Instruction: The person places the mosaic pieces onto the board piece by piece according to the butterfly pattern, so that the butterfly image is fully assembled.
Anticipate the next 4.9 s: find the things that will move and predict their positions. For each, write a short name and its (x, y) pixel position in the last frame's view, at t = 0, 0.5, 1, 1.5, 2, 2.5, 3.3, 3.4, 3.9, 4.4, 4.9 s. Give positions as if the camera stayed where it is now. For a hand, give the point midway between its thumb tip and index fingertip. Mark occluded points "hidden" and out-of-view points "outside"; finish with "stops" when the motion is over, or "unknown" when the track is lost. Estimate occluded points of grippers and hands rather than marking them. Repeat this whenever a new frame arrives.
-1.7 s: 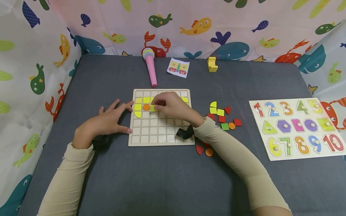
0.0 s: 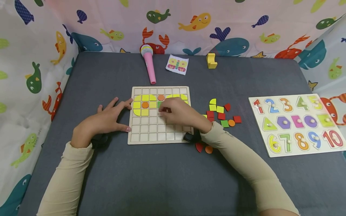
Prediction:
yellow square tile: (204, 116) (204, 116) (203, 118) (198, 109) (179, 104) (158, 108) (153, 112) stops
right hand: (162, 114) (191, 111) (201, 119) (198, 108) (182, 102) (162, 107) (156, 112) (156, 113) (168, 112) (192, 104) (215, 106)

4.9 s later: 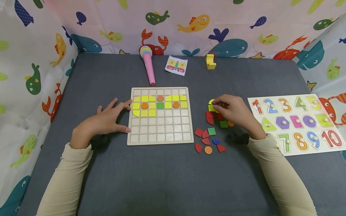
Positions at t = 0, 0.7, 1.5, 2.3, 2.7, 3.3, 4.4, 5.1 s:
green square tile: (224, 124) (224, 123) (198, 106) (168, 110) (160, 113) stops
right hand: (214, 106) (223, 124) (202, 106) (171, 108) (164, 112) (167, 114) (212, 103) (212, 108)

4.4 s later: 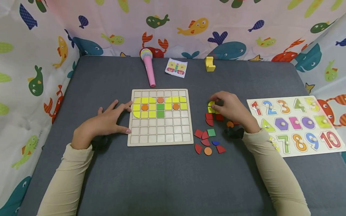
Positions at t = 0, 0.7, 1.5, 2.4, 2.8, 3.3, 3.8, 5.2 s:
yellow square tile: (211, 110) (211, 109) (198, 101) (169, 112) stops
yellow square tile: (219, 111) (219, 111) (219, 111) (219, 111) (219, 111) (219, 111) hidden (212, 105)
right hand: (211, 104) (212, 109) (201, 100) (171, 111) (170, 113) (173, 117) (200, 109) (214, 105)

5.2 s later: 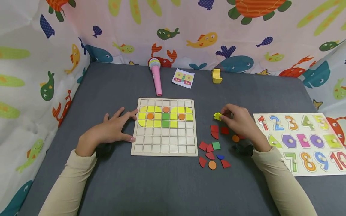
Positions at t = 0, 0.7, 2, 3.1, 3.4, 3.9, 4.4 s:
yellow square tile: (218, 116) (186, 119) (182, 124) stops
yellow quarter-circle tile: (219, 114) (219, 114) (219, 114) (218, 117) (213, 117) (196, 119) (189, 124)
right hand: (220, 117) (190, 119) (194, 122) (219, 116) (214, 115) (200, 118) (191, 123)

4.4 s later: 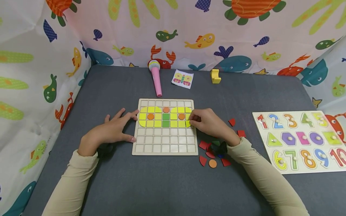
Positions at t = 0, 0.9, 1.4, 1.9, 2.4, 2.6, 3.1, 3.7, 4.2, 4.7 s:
red quarter-circle tile: (232, 122) (232, 122) (232, 121) (232, 121) (235, 119) (234, 117) (222, 113) (197, 115) (171, 119) (147, 129)
right hand: (191, 122) (192, 121) (219, 117) (233, 122) (234, 120) (233, 117) (222, 113) (200, 114) (173, 118) (149, 127)

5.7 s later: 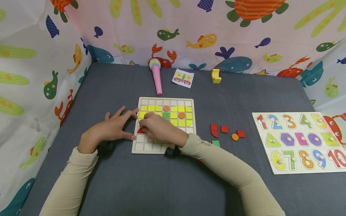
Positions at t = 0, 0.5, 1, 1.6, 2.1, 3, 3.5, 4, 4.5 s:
red square tile: (214, 127) (214, 127) (214, 127) (214, 127) (216, 126) (179, 120) (153, 125) (149, 130) (149, 130)
right hand: (144, 130) (159, 131) (188, 128) (213, 127) (217, 125) (181, 120) (156, 125) (152, 128) (152, 129)

